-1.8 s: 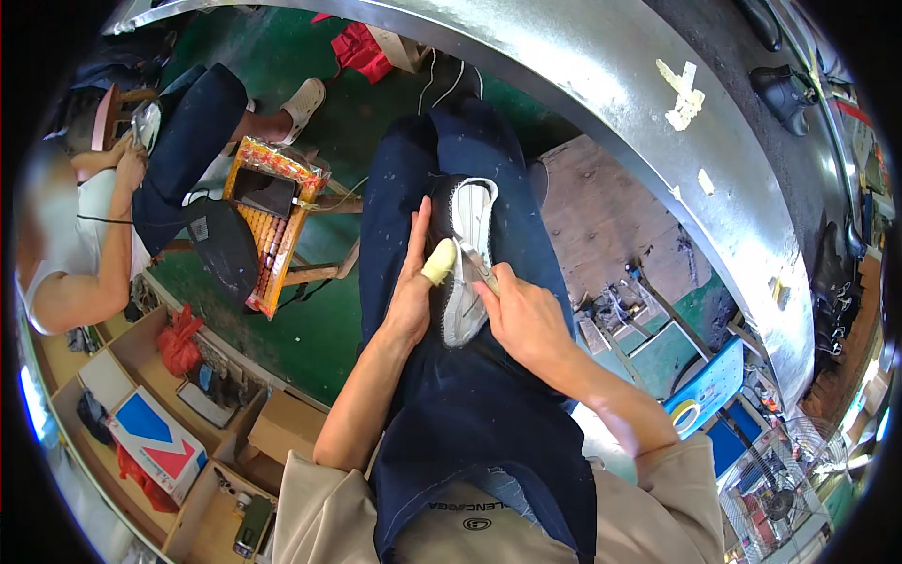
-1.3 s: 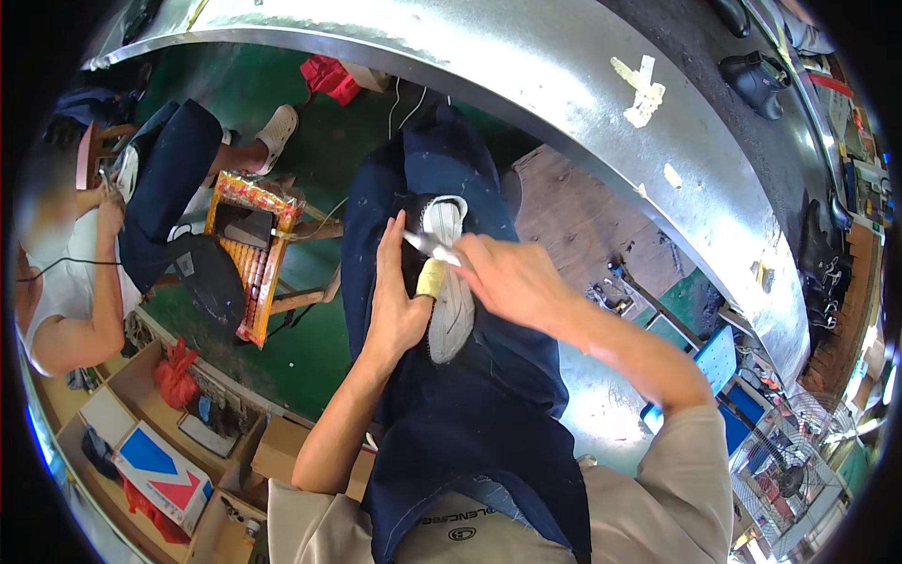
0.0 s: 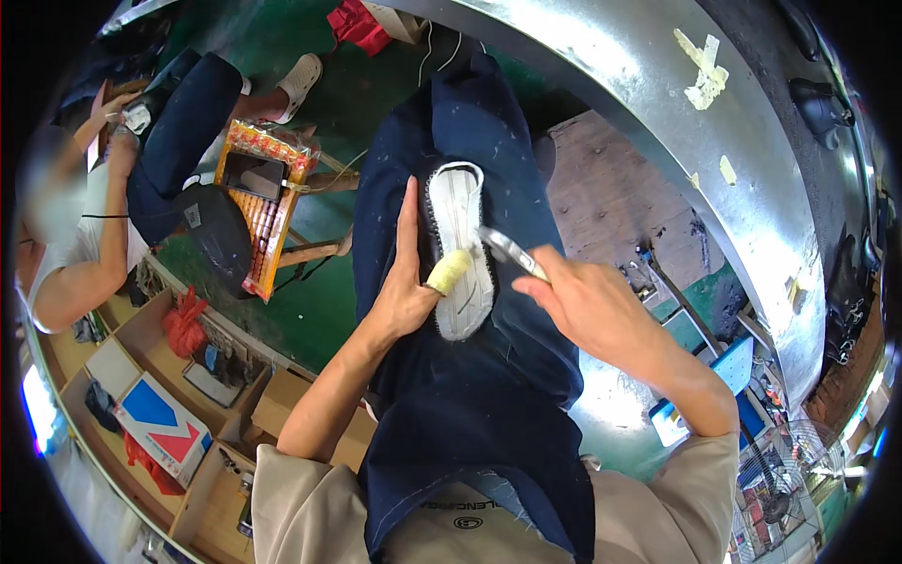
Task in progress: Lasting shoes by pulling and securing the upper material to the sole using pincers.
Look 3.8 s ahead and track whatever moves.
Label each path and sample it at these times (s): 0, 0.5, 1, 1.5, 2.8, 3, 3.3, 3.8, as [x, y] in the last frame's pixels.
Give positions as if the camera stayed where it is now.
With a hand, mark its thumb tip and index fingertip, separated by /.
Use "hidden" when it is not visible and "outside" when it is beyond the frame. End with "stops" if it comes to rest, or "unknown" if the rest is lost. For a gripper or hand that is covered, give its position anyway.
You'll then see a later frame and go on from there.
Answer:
metal lasting pincers: [519, 258] [631, 150] [701, 102] [701, 102] [702, 131] [579, 251] [568, 252] [525, 262]
black ankle boot on last: [458, 250] [447, 236] [448, 249] [444, 265] [502, 199] [497, 210] stops
left hand: [468, 261]/[414, 180] [458, 205]/[416, 145] [473, 311]/[380, 226] [470, 303]/[399, 251] [498, 233]/[446, 160] [497, 240]/[466, 177] [479, 247]/[467, 183] [470, 251]/[466, 189]
right hand: [510, 290]/[533, 284] [619, 188]/[633, 177] [518, 147]/[494, 132] [471, 178]/[414, 222] [705, 173]/[672, 155] [607, 279]/[574, 287] [584, 295]/[571, 295] [559, 314]/[564, 298]

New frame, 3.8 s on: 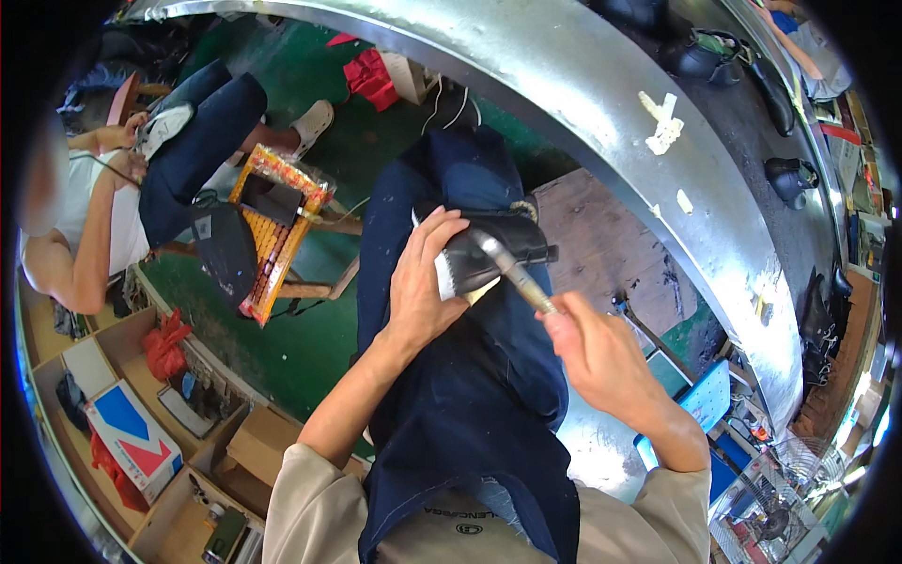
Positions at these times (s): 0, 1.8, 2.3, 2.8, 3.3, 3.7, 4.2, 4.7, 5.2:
metal lasting pincers: [521, 279] [698, 202] [698, 202] [698, 202] [698, 202] [698, 202] [698, 202] [698, 182] [496, 259]
black ankle boot on last: [490, 252] [438, 263] [797, 156] [769, 131] [779, 170] stops
black ankle boot on last: hidden outside outside outside outside outside [374, 191] [457, 252] [454, 254]
left hand: [466, 283]/[469, 222] [404, 303]/[399, 232] [355, 254]/[372, 228] [373, 243]/[385, 230] [372, 235]/[388, 235] [379, 231]/[392, 228] [311, 190]/[326, 153] [438, 210]/[428, 174] [443, 234]/[429, 188]
right hand: [552, 323]/[553, 314] [448, 298]/[478, 217] [779, 180]/[795, 140] [793, 154]/[782, 122] [702, 13]/[717, 17] outside [487, 266]/[492, 225] [688, 194]/[705, 177] [490, 262]/[465, 262]

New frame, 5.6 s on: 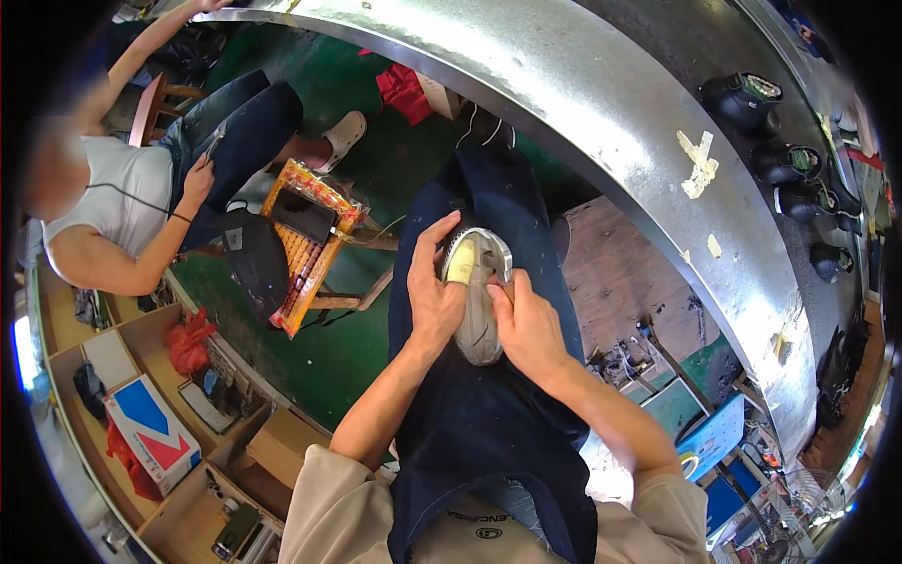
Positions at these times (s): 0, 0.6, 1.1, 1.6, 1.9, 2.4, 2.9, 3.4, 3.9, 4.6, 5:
metal lasting pincers: [500, 278] [492, 273] [509, 276] [481, 237] [513, 278] [493, 318] [469, 325] [490, 336] [521, 329] [511, 282] [496, 266]
left hand: [467, 254]/[456, 218] [457, 252]/[450, 216] [466, 240]/[466, 217] [459, 248]/[462, 211] [446, 269]/[438, 243] [464, 269]/[470, 239] [437, 299]/[472, 294] [475, 289]/[488, 294] [478, 317]/[454, 279] [449, 294]/[444, 259] [459, 268]/[458, 234]
right hand: [492, 294]/[499, 292] [485, 286]/[496, 287] [501, 300]/[508, 297] [485, 251]/[500, 251] [511, 294]/[521, 298] [523, 335]/[522, 325] [477, 343]/[496, 337] [486, 361]/[502, 362] [519, 352]/[537, 354] [513, 303]/[534, 298] [508, 283]/[524, 275]

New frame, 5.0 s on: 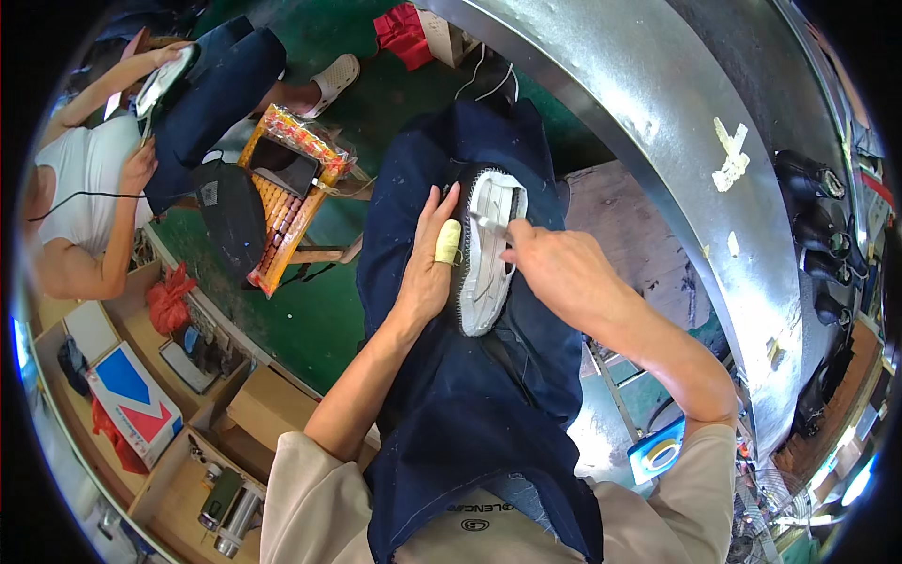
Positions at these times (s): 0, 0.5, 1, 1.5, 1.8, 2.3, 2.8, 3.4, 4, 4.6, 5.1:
metal lasting pincers: [496, 231] [475, 232] [477, 215] [569, 224] [539, 258] [541, 296] [588, 281] [579, 283] [598, 260] [527, 259] [516, 251]
black ankle boot on last: [486, 251] [464, 252] [479, 258] [458, 227] [478, 246] [484, 268] [473, 239] [478, 244] [522, 250] [514, 246] [505, 235]
left hand: [454, 229]/[455, 191] [449, 224]/[438, 177] [482, 261]/[456, 180] [481, 245]/[453, 157] [478, 299]/[462, 247] [447, 231]/[489, 238] [436, 196]/[487, 208] [439, 195]/[484, 210] [471, 188]/[498, 183] [480, 239]/[482, 197] [474, 237]/[465, 189]
right hand: [508, 252]/[526, 243] [474, 255]/[490, 254] [478, 240]/[500, 229] [555, 217]/[547, 229] [484, 304]/[520, 269] [504, 331]/[519, 306] [573, 281]/[559, 273] [566, 307]/[569, 298] [588, 265]/[571, 259] [532, 277]/[548, 268] [529, 271]/[548, 258]

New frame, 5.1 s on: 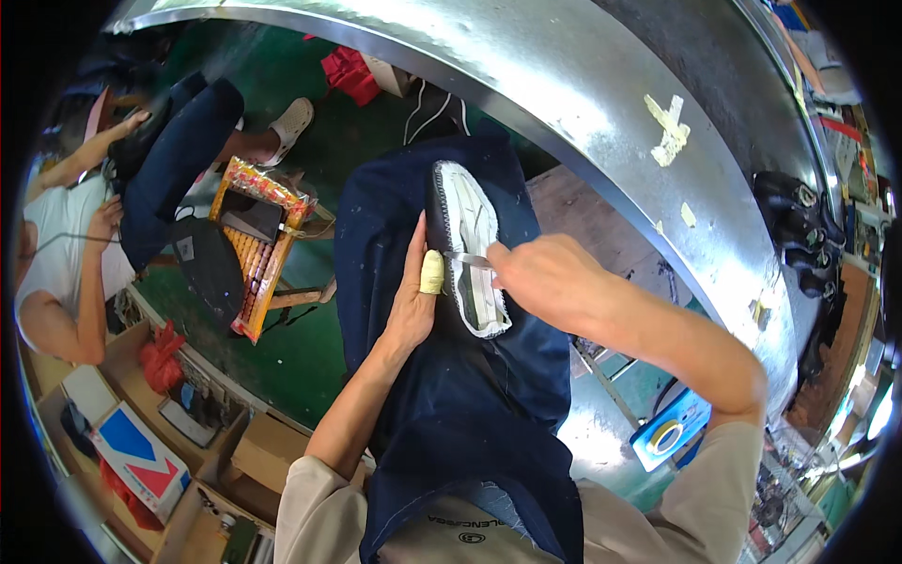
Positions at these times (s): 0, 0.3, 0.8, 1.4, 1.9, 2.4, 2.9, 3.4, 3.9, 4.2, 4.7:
metal lasting pincers: [478, 262] [469, 277] [477, 283] [442, 250] [487, 299] [487, 324] [496, 340] [463, 298] [474, 317] [498, 268] [473, 298]
black ankle boot on last: [467, 250] [456, 256] [438, 254] [448, 255] [443, 256] [436, 264] [439, 263] [461, 254] [468, 247] [461, 258] [455, 260]
left hand: [436, 256]/[423, 212] [430, 260]/[418, 230] [436, 268]/[412, 228] [458, 273]/[401, 230] [443, 271]/[405, 235] [444, 294]/[395, 232] [451, 308]/[392, 250] [477, 318]/[409, 239] [497, 336]/[413, 236] [426, 249]/[409, 213] [444, 241]/[435, 216]
right hand: [494, 280]/[511, 264] [476, 295]/[500, 286] [466, 293]/[474, 311] [466, 270]/[480, 252] [495, 313]/[520, 310] [480, 325]/[507, 345] [491, 334]/[511, 362] [488, 312]/[500, 301] [486, 328]/[501, 313] [505, 275]/[502, 293] [469, 302]/[474, 312]

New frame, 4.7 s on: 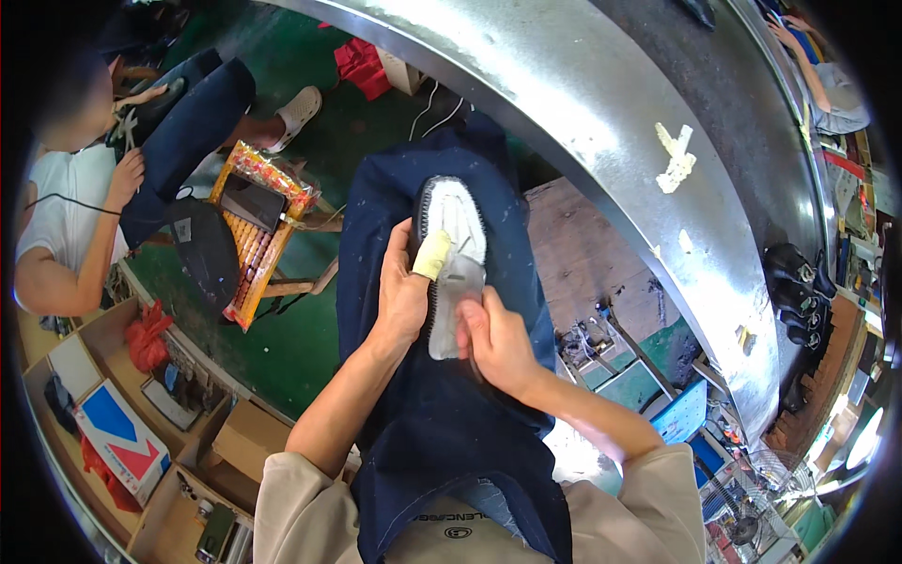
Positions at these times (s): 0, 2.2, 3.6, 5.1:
metal lasting pincers: [467, 303] [693, 237] [693, 237] hidden
black ankle boot on last: [451, 264] [451, 335] [606, 260] outside
left hand: [442, 245]/[434, 219] [398, 265]/[451, 256] [362, 232]/[387, 217] [437, 23]/outside
right hand: [463, 307]/[466, 317] [492, 269]/[488, 242] [633, 253]/[625, 220] outside

